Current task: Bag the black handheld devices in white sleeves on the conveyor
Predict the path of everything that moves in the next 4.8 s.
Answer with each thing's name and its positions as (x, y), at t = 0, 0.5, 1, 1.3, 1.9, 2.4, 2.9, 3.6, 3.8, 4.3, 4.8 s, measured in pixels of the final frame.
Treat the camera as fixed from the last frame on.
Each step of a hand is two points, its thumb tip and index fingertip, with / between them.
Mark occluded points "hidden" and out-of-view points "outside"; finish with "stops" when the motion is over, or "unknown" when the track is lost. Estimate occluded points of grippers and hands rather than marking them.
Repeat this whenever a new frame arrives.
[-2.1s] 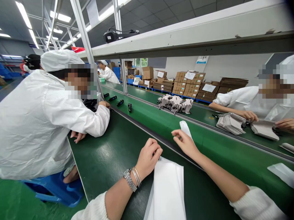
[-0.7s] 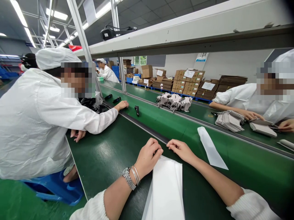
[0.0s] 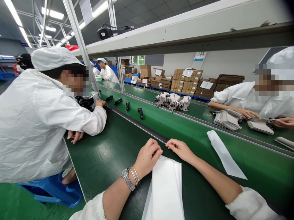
black handheld device: (141, 113) (141, 113) (141, 113) (141, 113) (141, 113) (141, 113) (172, 122) (174, 137) (172, 139) (178, 134) (169, 176)
white sleeve: (167, 188) (167, 188) (167, 188) (167, 188) (167, 188) (167, 188) (168, 190) (168, 198) (168, 198) (168, 195) (165, 189)
left hand: (160, 150)/(161, 154) (161, 150)/(161, 155) (161, 151)/(161, 155) (162, 150)/(162, 153) (165, 149)/(161, 148) (161, 154)/(158, 159) (160, 156)/(156, 160) (160, 156)/(160, 159) (163, 157)/(161, 159) (166, 158)/(161, 157) (160, 148)/(159, 150)
right hand: (169, 146)/(166, 147) (169, 146)/(166, 147) (169, 146)/(166, 147) (169, 145)/(166, 146) (171, 142)/(168, 142) (170, 136)/(167, 136) (170, 126)/(170, 119) (171, 139)/(179, 124) (169, 141)/(177, 125) (175, 135)/(185, 121) (163, 149)/(158, 148)

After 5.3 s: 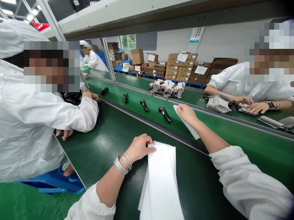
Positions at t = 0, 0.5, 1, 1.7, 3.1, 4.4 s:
black handheld device: (165, 114) (166, 117) (164, 180) hidden hidden hidden
black handheld device: (144, 105) (144, 105) (144, 105) (160, 110) hidden hidden
black handheld device: (126, 98) (126, 98) (126, 98) (126, 98) (126, 98) (156, 166)
white sleeve: (187, 122) (203, 121) stops
white sleeve: (163, 181) (161, 180) (162, 178) (276, 156) stops
white sleeve: hidden hidden hidden (161, 173) (258, 147) (258, 147)
left hand: (156, 148)/(151, 147) (157, 142)/(155, 144) (154, 135)/(153, 138) (155, 141)/(153, 147) (153, 146)/(149, 148) (154, 134)/(152, 138)
right hand: (177, 107)/(177, 111) (164, 118)/(170, 107) (153, 143)/(150, 144) (161, 115)/(162, 109) (163, 111)/(161, 106) (154, 141)/(152, 144)

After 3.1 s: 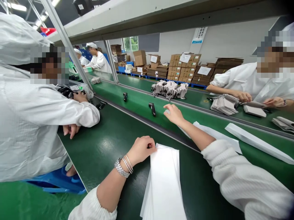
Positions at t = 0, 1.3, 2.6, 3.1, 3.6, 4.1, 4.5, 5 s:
black handheld device: (152, 109) (158, 171) hidden hidden hidden hidden hidden hidden
black handheld device: (125, 97) (125, 97) (125, 97) (125, 97) (125, 97) (125, 97) (125, 97) (165, 111)
white sleeve: (165, 182) (160, 184) (194, 131) stops
left hand: (156, 149)/(152, 151) (156, 137)/(155, 141) (154, 139)/(155, 140) (154, 140)/(156, 140) (154, 140)/(156, 140) (154, 140)/(156, 140) (157, 145)/(154, 145) (156, 143)/(155, 149)
right hand: (166, 112)/(164, 108) (156, 145)/(155, 147) (167, 131)/(166, 133) (168, 131)/(165, 133) (168, 132)/(165, 133) (168, 132)/(166, 133) (167, 132)/(165, 134) (165, 116)/(167, 109)

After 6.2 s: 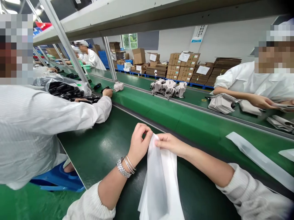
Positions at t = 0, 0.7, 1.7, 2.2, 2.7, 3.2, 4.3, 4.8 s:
white sleeve: (158, 177) (261, 146) stops
left hand: (150, 131)/(151, 135) (152, 135)/(153, 138) (153, 137)/(154, 140) stops
right hand: (154, 143)/(153, 145) (165, 127)/(162, 125) (165, 132)/(162, 134) stops

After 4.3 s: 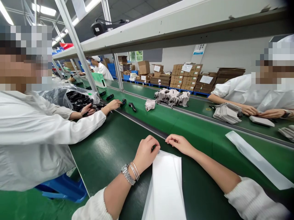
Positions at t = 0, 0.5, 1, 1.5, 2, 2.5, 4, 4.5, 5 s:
black handheld device: (132, 107) (132, 107) (132, 107) (132, 107) (132, 107) (132, 107) (173, 133) (161, 184) hidden
white sleeve: (167, 186) (167, 186) (167, 186) (167, 186) (167, 186) (167, 185) (168, 189) (162, 181) (202, 133)
right hand: (169, 141)/(166, 142) (169, 141)/(166, 143) (169, 139)/(166, 141) (169, 140)/(166, 141) (169, 141)/(166, 143) (169, 141)/(166, 143) (170, 136)/(179, 119) (159, 151)/(157, 153) (167, 120)/(167, 114)

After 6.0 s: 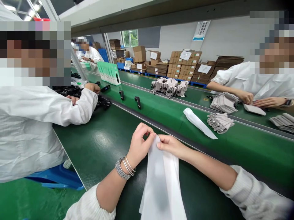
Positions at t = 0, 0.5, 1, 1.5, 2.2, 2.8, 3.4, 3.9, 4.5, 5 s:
black handheld device: (138, 102) (138, 102) (138, 102) (138, 102) (157, 108) (165, 125) (154, 188) hidden hidden hidden
black handheld device: (122, 95) (122, 95) (122, 95) (122, 95) (122, 95) (122, 95) (122, 95) (122, 95) (160, 108) (162, 129)
white sleeve: (158, 178) (181, 118) (253, 150) stops
white sleeve: hidden (163, 177) (164, 177) (164, 179) (163, 172) (162, 176) (158, 176) (198, 124) stops
left hand: (154, 134)/(153, 138) (154, 137)/(151, 142) (154, 138)/(151, 143) (155, 140)/(151, 145) (156, 140)/(156, 145) (160, 143)/(158, 144) (152, 133)/(152, 136) (155, 146)/(153, 149) (157, 142)/(157, 145) (162, 144)/(160, 145)
right hand: (157, 144)/(154, 147) (174, 104)/(172, 106) (166, 127)/(162, 129) (166, 128)/(162, 129) (159, 113)/(160, 107) (165, 128)/(173, 110) (156, 140)/(152, 145) (169, 112)/(168, 109) (162, 115)/(168, 104) (160, 134)/(165, 117)

